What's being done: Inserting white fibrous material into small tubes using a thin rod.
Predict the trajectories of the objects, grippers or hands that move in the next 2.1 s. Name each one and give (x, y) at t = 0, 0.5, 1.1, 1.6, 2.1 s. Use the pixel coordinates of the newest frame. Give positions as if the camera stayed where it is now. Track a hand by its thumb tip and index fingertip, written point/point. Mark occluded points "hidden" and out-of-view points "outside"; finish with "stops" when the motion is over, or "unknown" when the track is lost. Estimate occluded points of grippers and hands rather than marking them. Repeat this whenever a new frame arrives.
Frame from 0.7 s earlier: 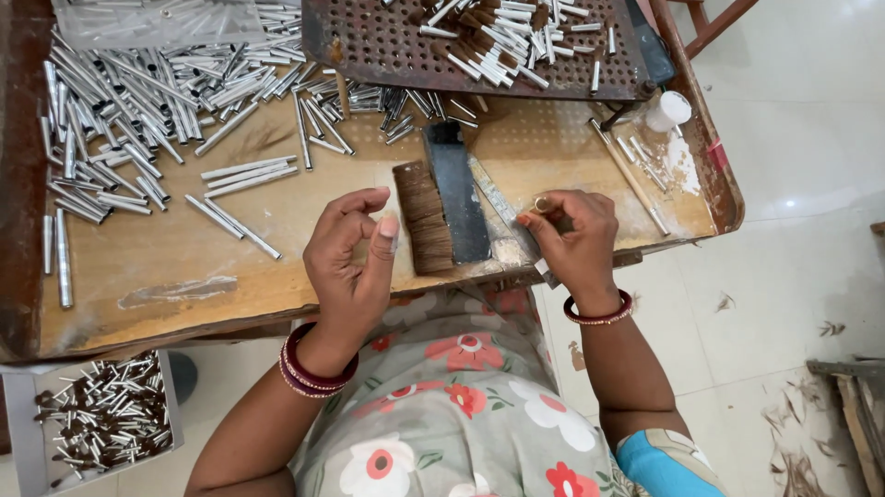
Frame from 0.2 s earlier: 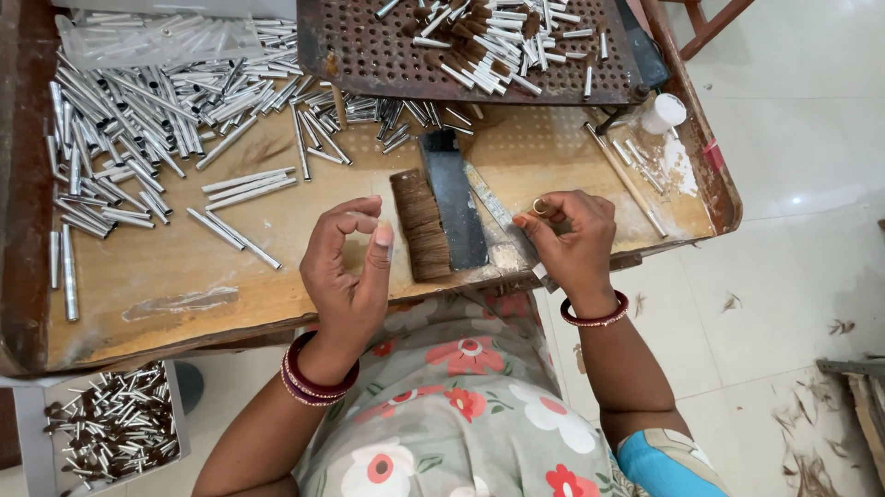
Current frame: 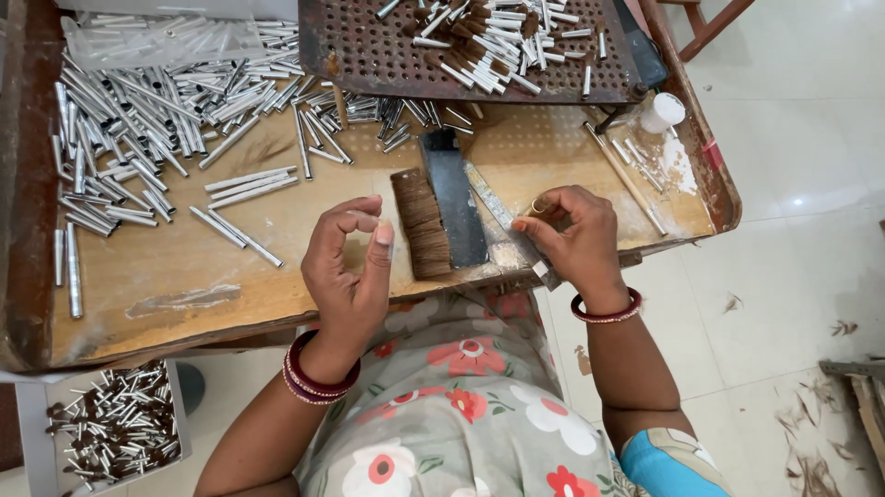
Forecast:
small tuft of brown bristles: hidden (547, 203) (518, 262) (508, 276) (551, 247)
left hand: (386, 226)/(375, 227) (419, 238)/(407, 227) (508, 269)/(502, 279) (501, 275)/(491, 268) (319, 144)/(318, 130)
right hand: (519, 217)/(541, 206) (552, 198)/(557, 202) (546, 284)/(543, 259) (522, 265)/(530, 263) (563, 245)/(565, 242)

